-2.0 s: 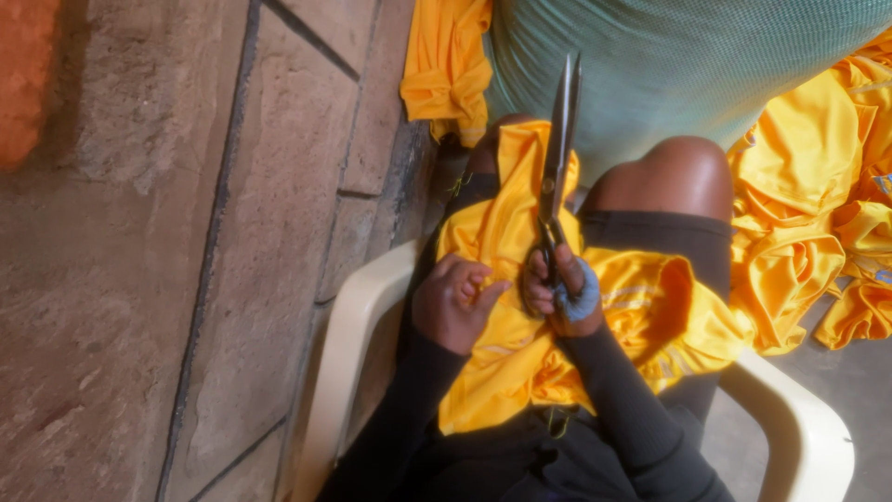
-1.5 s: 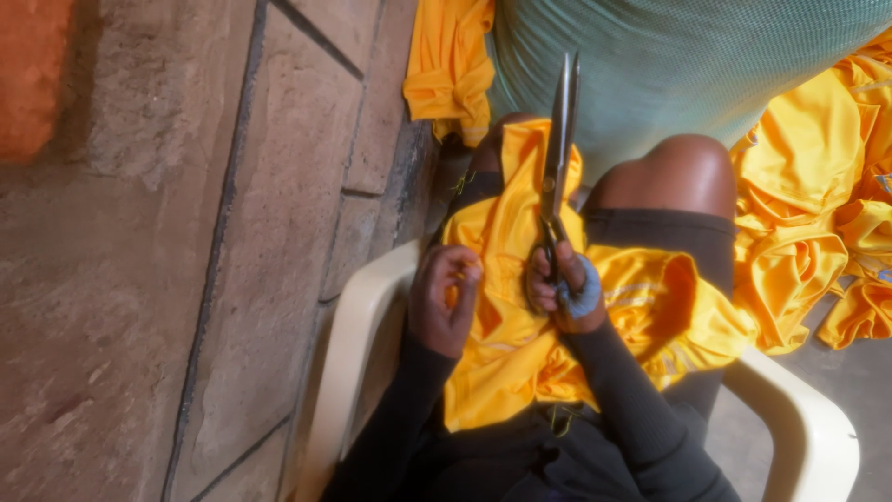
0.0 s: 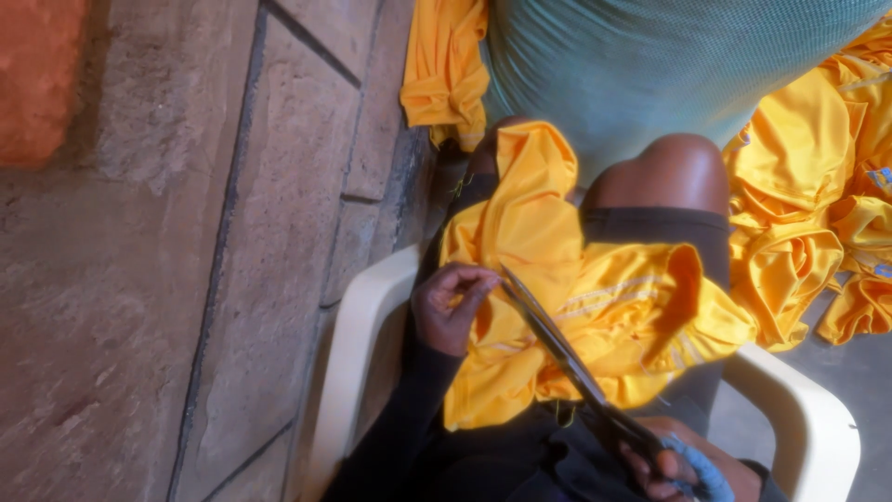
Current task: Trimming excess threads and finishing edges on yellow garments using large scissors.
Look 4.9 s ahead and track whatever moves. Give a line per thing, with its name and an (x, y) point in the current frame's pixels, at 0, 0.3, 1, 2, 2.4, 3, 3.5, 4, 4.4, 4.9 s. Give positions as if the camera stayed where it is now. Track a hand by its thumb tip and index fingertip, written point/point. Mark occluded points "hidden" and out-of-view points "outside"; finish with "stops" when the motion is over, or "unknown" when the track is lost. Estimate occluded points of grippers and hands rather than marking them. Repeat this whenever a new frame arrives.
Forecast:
large metal scissors with blue-wrapped handle: (592, 390) (582, 379) (595, 393) (580, 358) (599, 254) (575, 243) (554, 286) (632, 284) (571, 271) (597, 346)
yellow garment with white stripes: (569, 304) (568, 303) (569, 302) (569, 304) (563, 306) (563, 301) (570, 309) (564, 282) (544, 283) (555, 287)
left hand: (491, 276)/(493, 278) (490, 274)/(492, 275) (475, 270)/(472, 268) (467, 266)/(455, 252) (521, 308)/(505, 293) (481, 241)/(467, 226) (548, 135)/(530, 128) (445, 66)/(464, 56) (445, 211)/(445, 191) (503, 299)/(492, 278)
right hand: (675, 460)/(642, 472) (650, 441)/(628, 450) (688, 473)/(643, 472) (638, 426)/(619, 433) (650, 339)/(606, 355) (569, 277)/(564, 307) (513, 354)/(526, 331) (581, 365)/(591, 356) (531, 341)/(535, 325) (595, 444)/(613, 411)

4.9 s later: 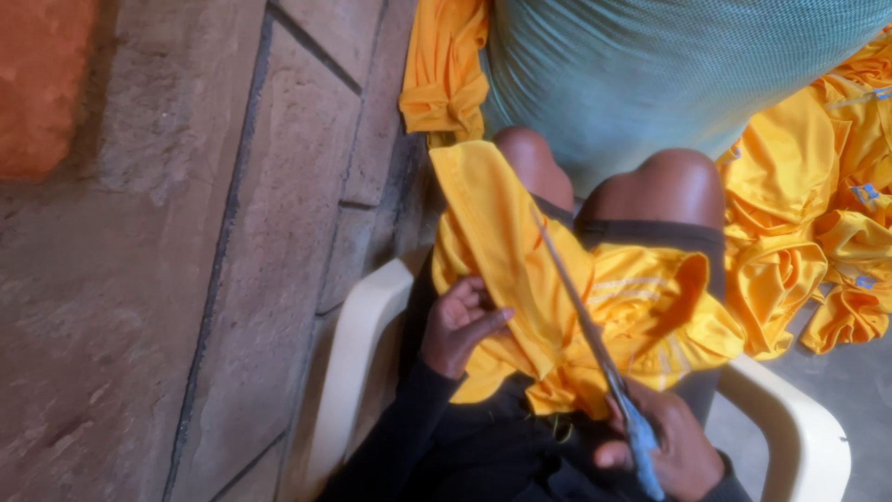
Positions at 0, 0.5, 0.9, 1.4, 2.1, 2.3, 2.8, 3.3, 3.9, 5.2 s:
large metal scissors with blue-wrapped handle: (602, 360) (614, 387) (615, 382) (610, 377) (622, 381) (624, 381) (620, 377) (618, 373) (633, 379) (619, 367)
left hand: (509, 311)/(497, 289) (518, 315)/(517, 297) (531, 323)/(526, 306) (534, 328)/(523, 307) (544, 328)/(525, 293) (515, 302)/(523, 293) (528, 313)/(523, 312) (534, 316)/(529, 317) (519, 300)/(520, 297) (537, 316)/(532, 301)
right hand: (602, 460)/(618, 425) (617, 489)/(629, 420) (609, 489)/(657, 447) (608, 479)/(650, 432) (618, 484)/(659, 431) (623, 488)/(673, 452) (612, 475)/(657, 438) (620, 464)/(655, 428) (664, 485)/(672, 447) (612, 469)/(673, 447)

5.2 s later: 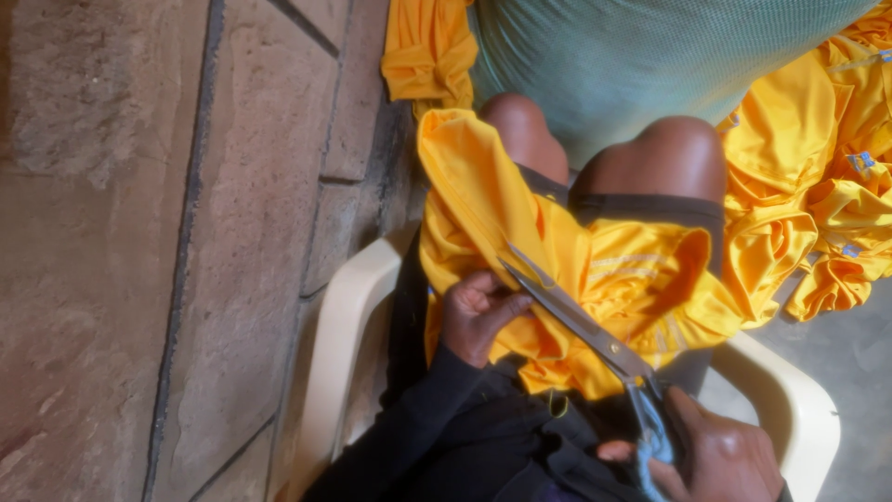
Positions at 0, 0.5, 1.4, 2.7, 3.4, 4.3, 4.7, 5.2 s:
large metal scissors with blue-wrapped handle: (613, 349) (620, 353) (622, 355) (610, 342) (616, 342) (612, 338) (604, 329) (618, 339)
left hand: (530, 299)/(524, 283) (532, 299)/(528, 289) (517, 286)/(515, 268) (527, 297)/(515, 270) (536, 302)/(520, 274) (545, 310)/(529, 280) (549, 316)/(533, 282) (494, 275)/(462, 302)
right hand: (605, 451)/(666, 428) (669, 462)/(660, 387) (624, 460)/(675, 437) (625, 447)/(660, 388) (645, 449)/(666, 395) (625, 440)/(661, 397) (632, 430)/(653, 375) (628, 445)/(676, 412)

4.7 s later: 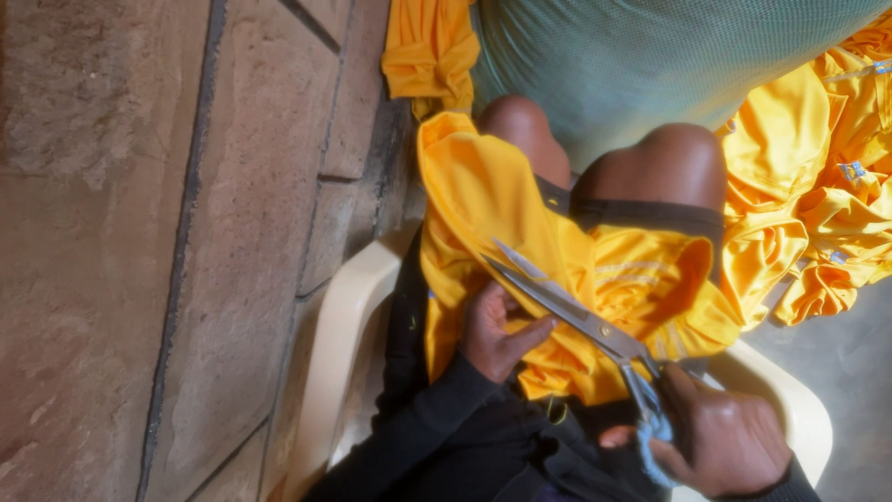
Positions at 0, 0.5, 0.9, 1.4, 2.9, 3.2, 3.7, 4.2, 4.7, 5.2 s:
large metal scissors with blue-wrapped handle: (608, 333) (622, 344) (619, 342) (607, 335) (610, 336) (610, 336) (599, 329) (614, 334) (616, 337) (610, 331)
left hand: (556, 320)/(540, 285) (501, 278)/(469, 305) (513, 281)/(511, 273) (525, 295)/(517, 280) (525, 297)/(520, 275) (527, 297)/(522, 275) (530, 300)/(521, 279) (529, 298)/(510, 262) (497, 268)/(504, 264) (524, 293)/(512, 266)
right hand: (635, 435)/(656, 380) (631, 450)/(678, 417) (643, 443)/(669, 400) (635, 436)/(655, 365) (637, 436)/(658, 379) (628, 437)/(656, 383) (615, 430)/(641, 358) (634, 426)/(658, 382) (629, 436)/(655, 372) (638, 433)/(659, 375)

